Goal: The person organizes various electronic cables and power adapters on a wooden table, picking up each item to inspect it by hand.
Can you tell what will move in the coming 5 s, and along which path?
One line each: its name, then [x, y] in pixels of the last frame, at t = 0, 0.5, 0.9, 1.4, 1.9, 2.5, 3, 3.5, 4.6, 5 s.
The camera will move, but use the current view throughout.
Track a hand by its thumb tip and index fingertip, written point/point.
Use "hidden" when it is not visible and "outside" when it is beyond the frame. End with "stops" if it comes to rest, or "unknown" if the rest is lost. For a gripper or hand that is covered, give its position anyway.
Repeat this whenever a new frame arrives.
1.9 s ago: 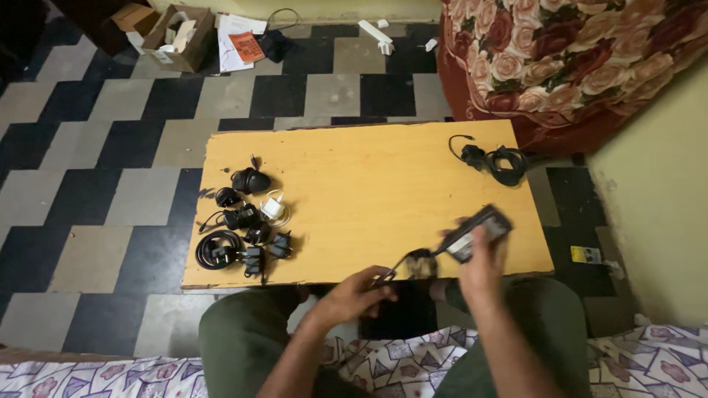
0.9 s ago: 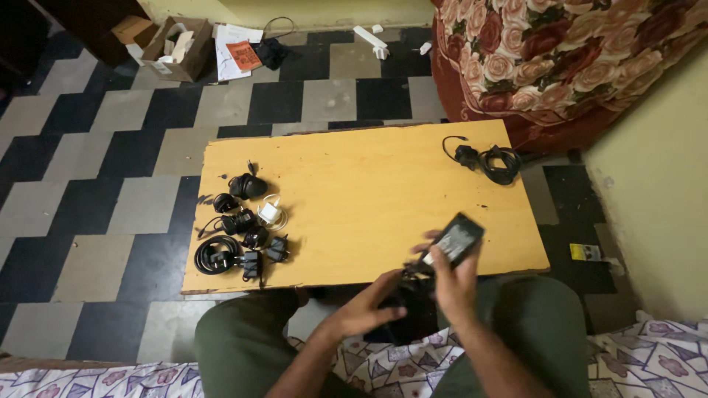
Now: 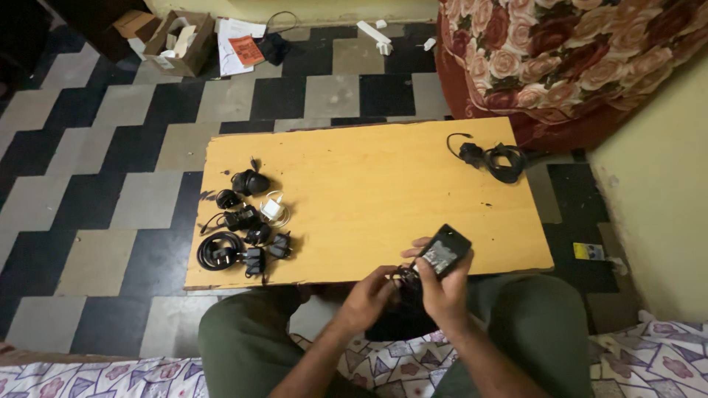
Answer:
black laptop power brick with cable: [442, 252] [536, 233] [466, 236] [459, 250] [465, 247] [530, 244] [459, 252] [457, 250] [481, 230] [554, 235]
left hand: [394, 286]/[399, 272] [373, 333]/[370, 334] [406, 306]/[403, 302] [417, 336]/[423, 336] [415, 337]/[425, 323] [379, 297]/[386, 295] [424, 325]/[417, 297] [392, 276]/[417, 277] [363, 278]/[371, 280] [374, 308]/[368, 305]
right hand: [423, 259]/[445, 240] [508, 229]/[552, 221] [448, 241]/[465, 224] [437, 256]/[458, 237] [447, 250]/[453, 236] [520, 240]/[552, 228] [440, 254]/[460, 242] [437, 259]/[459, 236] [464, 238]/[489, 223] [530, 239]/[576, 237]

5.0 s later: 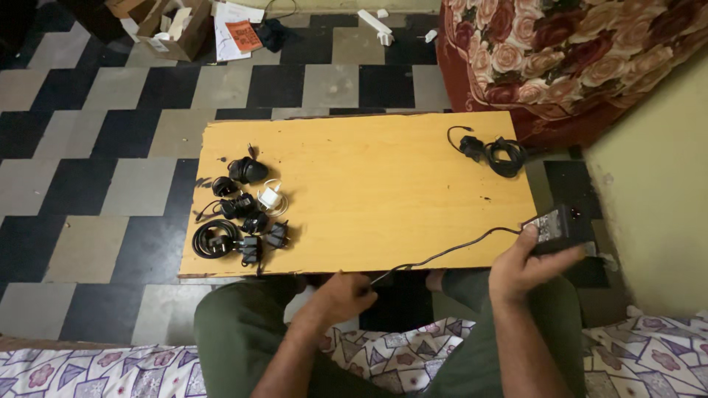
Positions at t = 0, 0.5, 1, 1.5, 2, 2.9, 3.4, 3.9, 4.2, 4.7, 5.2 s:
black laptop power brick with cable: [555, 229] [478, 222] [391, 274] [432, 252] [539, 237] [417, 243] [448, 236] [514, 238] [527, 250] [497, 271] [483, 205]
left hand: [373, 298]/[367, 295] [354, 247]/[343, 261] [380, 284]/[379, 275] [374, 268]/[366, 271] [359, 273]/[353, 273] [364, 284]/[351, 288] [359, 261]/[363, 248] [366, 283]/[384, 277] [379, 278]/[380, 271] [386, 296]/[394, 291] [390, 292]/[393, 287]
right hand: [532, 232]/[578, 232] [463, 231]/[474, 214] [392, 286]/[390, 266] [421, 256]/[430, 236] [511, 223]/[536, 219] [413, 260]/[414, 237] [435, 250]/[447, 231] [511, 247]/[527, 225] [522, 265]/[527, 233] [461, 268]/[524, 257] [472, 221]/[488, 203]

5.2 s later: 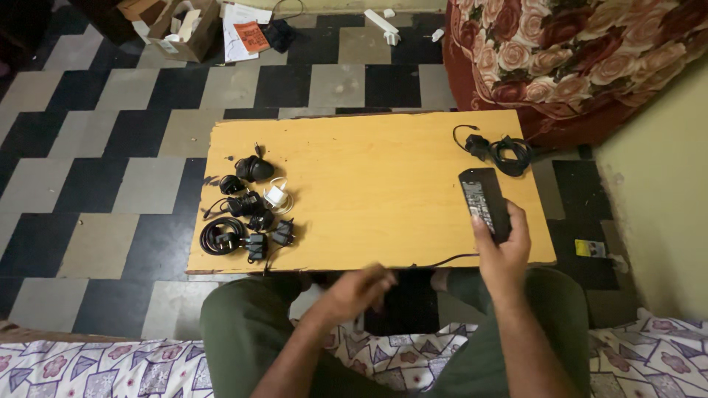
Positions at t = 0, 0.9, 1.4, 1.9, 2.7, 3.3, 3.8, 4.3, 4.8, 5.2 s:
black laptop power brick with cable: [485, 205] [402, 279] [420, 229] [400, 280] [390, 302] [412, 234] [389, 304] [408, 237] [401, 318] [426, 220]
left hand: [390, 291]/[394, 286] [390, 285]/[397, 271] [409, 294]/[406, 284] [392, 274]/[402, 280] [386, 289]/[374, 276] [405, 286]/[394, 286] [383, 272]/[378, 277] [405, 288]/[395, 284] [383, 285]/[373, 275] [405, 290]/[402, 282]
right hand: [473, 220]/[490, 203] [414, 290]/[409, 272] [424, 244]/[440, 228] [412, 283]/[411, 266] [402, 295]/[397, 280] [419, 243]/[432, 223] [410, 298]/[399, 278] [419, 248]/[426, 227] [418, 309]/[403, 290] [433, 236]/[442, 215]

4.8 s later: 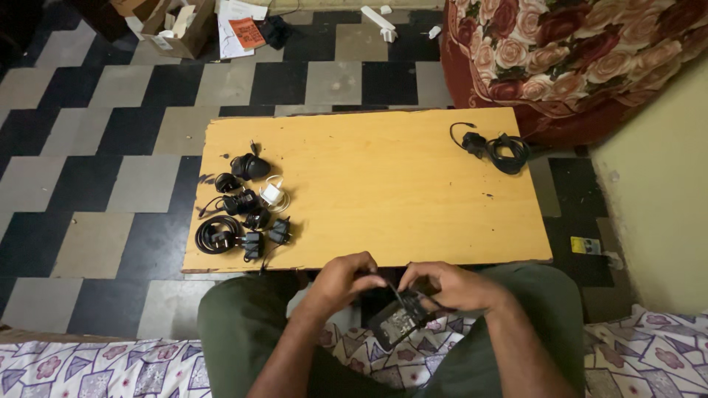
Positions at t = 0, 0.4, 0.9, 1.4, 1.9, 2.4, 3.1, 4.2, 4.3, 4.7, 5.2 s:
black laptop power brick with cable: [402, 317] [426, 219] [392, 290] [434, 231] [397, 279] [395, 276] [433, 223] [432, 218] [437, 216] [395, 254] [393, 279]
left hand: [383, 284]/[373, 274] [405, 289]/[402, 281] [380, 269]/[376, 272] [376, 276]/[385, 271] [381, 272]/[375, 263] [387, 281]/[394, 273] [380, 286]/[391, 282] [409, 285]/[409, 280] [407, 284]/[410, 280] [383, 268]/[396, 280] [376, 264]/[379, 257]
right hand: [418, 308]/[403, 289] [433, 235]/[442, 214] [413, 285]/[403, 266] [451, 251]/[452, 213] [409, 281]/[397, 258] [415, 276]/[406, 251] [440, 240]/[452, 209] [446, 237]/[452, 207] [447, 234]/[460, 203] [414, 266]/[398, 236] [400, 295]/[386, 266]

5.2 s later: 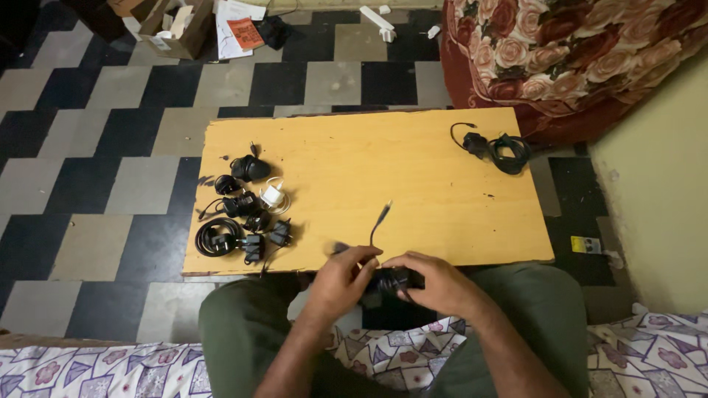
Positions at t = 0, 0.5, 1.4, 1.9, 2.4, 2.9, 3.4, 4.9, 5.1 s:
black laptop power brick with cable: [393, 280] [387, 265] [393, 255] [383, 251] [374, 253] [344, 243] [319, 217] [313, 204] [313, 204]
small black wall adapter with thin cord: [475, 144] [475, 144] [475, 144] [475, 144] [475, 144] [475, 144] [475, 144] [439, 188] [400, 246]
left hand: [375, 264]/[379, 258] [363, 276]/[378, 246] [377, 269]/[375, 253] [368, 263]/[367, 257] [370, 253]/[384, 260] [358, 252]/[338, 243] [328, 224]/[309, 208] [382, 269]/[375, 246] [393, 275]/[371, 240]
right hand: [400, 295]/[386, 266] [407, 266]/[394, 240] [412, 257]/[401, 236] [399, 265]/[396, 231] [389, 269]/[382, 234] [374, 302]/[368, 263] [381, 302]/[375, 264] [437, 210]/[433, 187] [401, 268]/[387, 245]

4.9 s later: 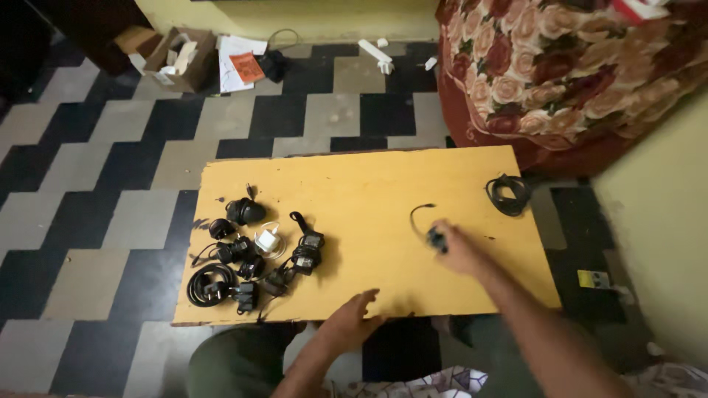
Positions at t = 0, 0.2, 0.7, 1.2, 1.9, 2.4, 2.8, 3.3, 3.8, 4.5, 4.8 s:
small black wall adapter with thin cord: [438, 239] [396, 312] [394, 325] [394, 312] [487, 279] [405, 315] [412, 313] [440, 273] [403, 301] [418, 284] [407, 311]
left hand: [381, 320]/[374, 293] [393, 329]/[369, 289] [377, 317]/[373, 291] [367, 300]/[381, 298] [339, 338]/[334, 343] [385, 332]/[364, 286] [382, 319]/[383, 300] [363, 339]/[373, 330] [405, 336]/[413, 331] [399, 333]/[404, 337] [391, 327]/[390, 321]
right hand: [438, 252]/[432, 228] [401, 320]/[387, 294] [393, 323]/[398, 303] [397, 319]/[403, 301] [511, 265]/[495, 252] [410, 313]/[410, 289] [416, 316]/[408, 295] [436, 277]/[444, 261] [409, 305]/[410, 280] [426, 288]/[429, 265] [415, 311]/[414, 289]

